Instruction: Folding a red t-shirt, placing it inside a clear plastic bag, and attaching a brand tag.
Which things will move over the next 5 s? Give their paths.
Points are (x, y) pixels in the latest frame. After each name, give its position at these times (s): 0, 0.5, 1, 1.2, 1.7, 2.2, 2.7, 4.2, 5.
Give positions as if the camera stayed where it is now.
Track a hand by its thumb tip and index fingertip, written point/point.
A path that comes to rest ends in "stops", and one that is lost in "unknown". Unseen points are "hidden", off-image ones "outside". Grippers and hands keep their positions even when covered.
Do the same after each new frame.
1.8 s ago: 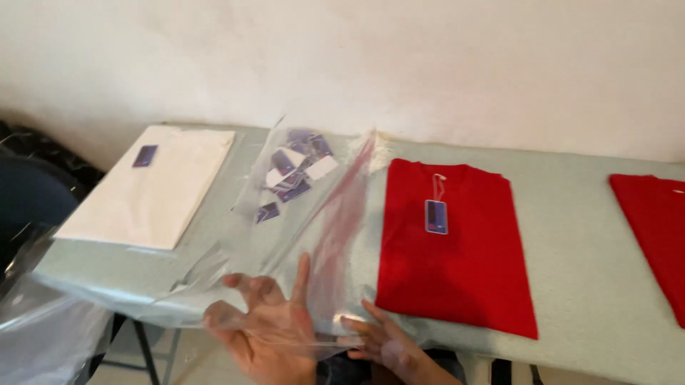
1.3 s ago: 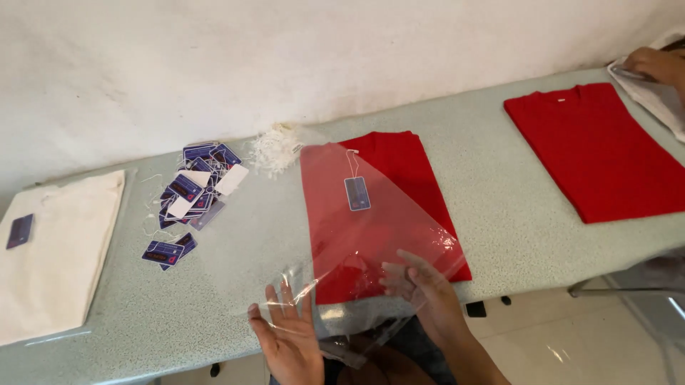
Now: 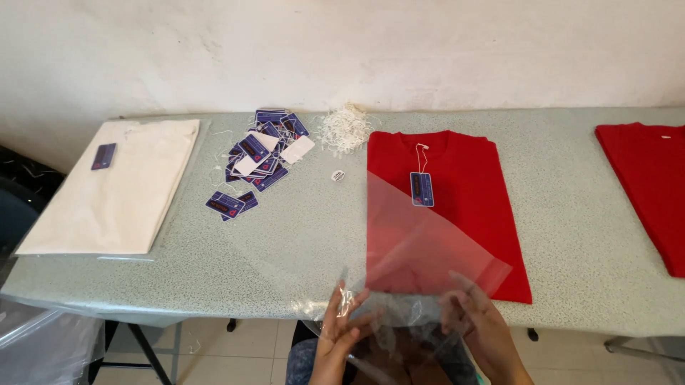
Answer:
clear plastic bag: (359, 267) (380, 276) (331, 219) (308, 201) (289, 209) (283, 208) (282, 204) (281, 206) (263, 213)
red t-shirt with brand tag: (442, 214) (442, 214) (442, 214) (442, 214) (442, 214) (440, 212) (480, 229) (516, 219) (486, 207)
left hand: (358, 329)/(338, 285) (281, 265)/(266, 240) (198, 183)/(163, 153) (175, 177)/(158, 178) (357, 313)/(338, 266) (309, 275)/(312, 263) (308, 272)/(308, 267) (331, 271)/(324, 255) (304, 244)/(306, 243)
right hand: (461, 293)/(450, 272) (486, 309)/(477, 266) (429, 218)/(430, 181) (396, 212)/(393, 188) (391, 220)/(410, 196) (498, 299)/(491, 276) (562, 287)/(571, 260) (531, 200)/(548, 193) (491, 213)/(478, 186)

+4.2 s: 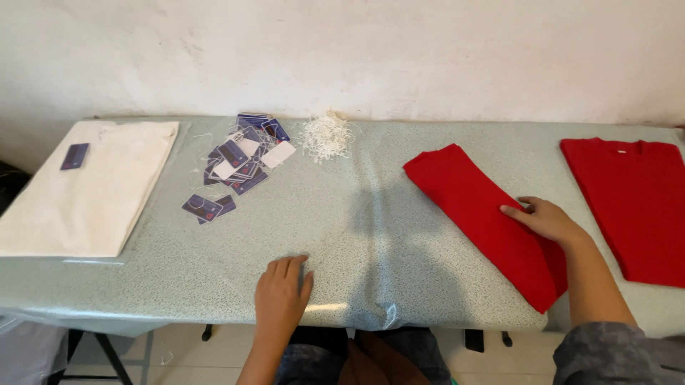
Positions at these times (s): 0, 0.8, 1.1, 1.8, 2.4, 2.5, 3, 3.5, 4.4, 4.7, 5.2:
clear plastic bag: (262, 209) (243, 216) (238, 211) (231, 214) (231, 214) (232, 214) (234, 213) (235, 213) (238, 210) (234, 212) (231, 210)
red t-shirt with brand tag: (490, 225) (458, 212) (382, 234) (382, 235) (394, 236) (396, 237) (401, 239) (403, 240) (391, 258) stops
left hand: (310, 273)/(304, 258) (284, 247)/(286, 246) (289, 251)/(287, 250) (281, 243)/(283, 243) (279, 242)/(283, 243) (283, 243)/(286, 244) (281, 243)/(286, 243) (281, 244)/(289, 242) (281, 242)/(288, 238) (279, 243)/(292, 247) (271, 270)/(263, 243)
right hand: (502, 205)/(518, 200) (464, 217)/(452, 191) (399, 239)/(386, 209) (378, 216)/(382, 197) (426, 231)/(448, 216) (435, 233)/(451, 222) (454, 233)/(468, 231) (467, 238)/(485, 231) (376, 313)/(366, 302) (325, 313)/(323, 260) (326, 262)/(313, 241)

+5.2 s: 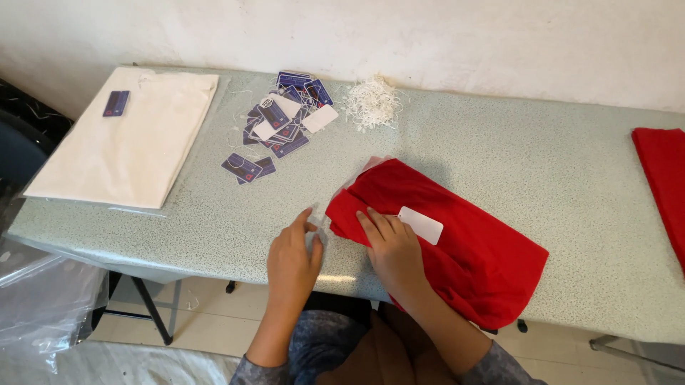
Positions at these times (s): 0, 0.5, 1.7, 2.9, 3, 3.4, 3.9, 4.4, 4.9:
clear plastic bag: (278, 173) (285, 173) (280, 175) (263, 188) (257, 186) (296, 191) (295, 205) (299, 201) (291, 205)
red t-shirt with brand tag: (437, 241) (432, 242) (408, 248) (352, 231) (343, 223) (381, 241) (350, 234) (346, 232) (295, 204)
left hand: (314, 239)/(309, 211) (321, 251)/(331, 226) (335, 261)/(343, 238) (334, 262)/(336, 237) (332, 262)/(333, 237) (362, 282)/(365, 261) (373, 285)/(378, 260) stops
right hand: (369, 237)/(358, 213) (338, 241)/(332, 227) (380, 272)/(371, 229) (331, 246)/(316, 204) (323, 233)/(310, 191) (357, 252)/(349, 205) (320, 251)/(314, 202) (370, 294)/(355, 243) (311, 258)/(293, 222)

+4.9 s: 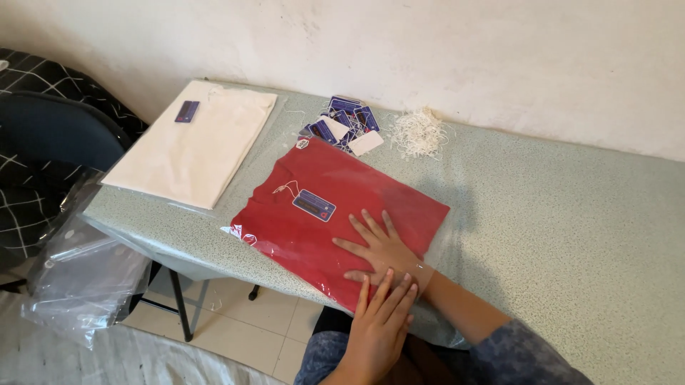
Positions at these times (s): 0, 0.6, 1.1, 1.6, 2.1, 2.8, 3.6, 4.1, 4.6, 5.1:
clear plastic bag: (337, 222) (328, 222) (328, 221) (324, 223) (620, 248) (496, 253) (507, 242) stops
red t-shirt with brand tag: (337, 222) (323, 217) (323, 215) (320, 220) (618, 241) (498, 247) (510, 234) (504, 242) stops
left hand: (409, 311)/(417, 285) (413, 314)/(418, 287) (409, 349)/(415, 307) (403, 362)/(409, 343) (409, 383)/(416, 384) (380, 332)/(394, 319) (408, 323)/(421, 304) (401, 307)/(405, 308) (405, 285)/(398, 297) (401, 286)/(397, 295)
right hand: (346, 277)/(333, 239) (341, 284)/(328, 242) (458, 255)/(445, 255) (393, 207)/(389, 203) outside (510, 270)/(498, 241) (581, 346)/(572, 319) (581, 370)/(576, 356) (582, 335)/(583, 332) (511, 322)/(515, 317)

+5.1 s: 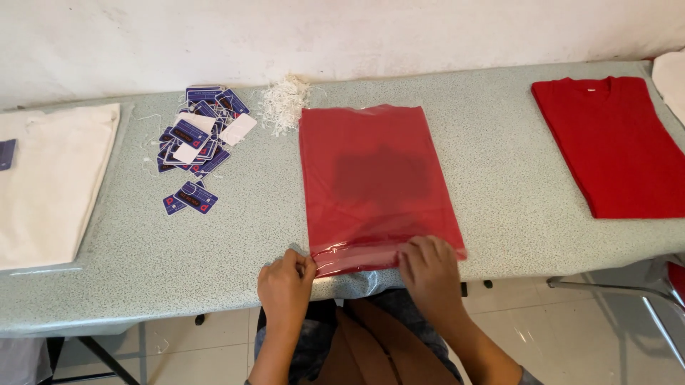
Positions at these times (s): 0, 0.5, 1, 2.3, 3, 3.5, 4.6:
clear plastic bag: (377, 187) (376, 186) (378, 186) (382, 189) (391, 216) (431, 189) (360, 263)
red t-shirt with brand tag: (377, 187) (376, 186) (378, 186) (382, 189) (391, 216) (431, 189) (360, 263)
left hand: (304, 260)/(302, 270) (309, 252)/(291, 245) (362, 267)/(336, 244) (325, 269)/(314, 259) (446, 296)/(457, 286) (420, 127)/(424, 96) (342, 315)/(334, 287)
right hand: (400, 255)/(403, 250) (378, 253)/(373, 244) (418, 244)/(413, 236) (502, 239)/(495, 233) (503, 241)/(492, 236) (502, 245)/(494, 241) (460, 287)/(410, 295)

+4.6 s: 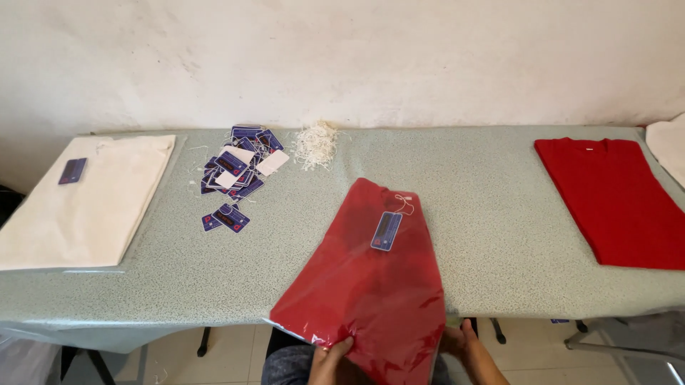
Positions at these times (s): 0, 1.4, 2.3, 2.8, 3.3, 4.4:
clear plastic bag: (372, 289) (392, 279) (376, 278) (298, 260) (81, 180) (63, 191)
red t-shirt with brand tag: (372, 289) (392, 279) (376, 278) (298, 260) (81, 180) (63, 191)
left hand: (352, 337)/(346, 311) (382, 359)/(379, 337) (331, 343)/(328, 320) (225, 363)/(210, 321) (24, 239)/outside (132, 235)/(96, 220)
right hand: (468, 318)/(418, 326) (462, 250)/(464, 233) (431, 233)/(430, 211) (352, 212)/(356, 180) (125, 97)/(130, 83) (183, 317)/(155, 297)

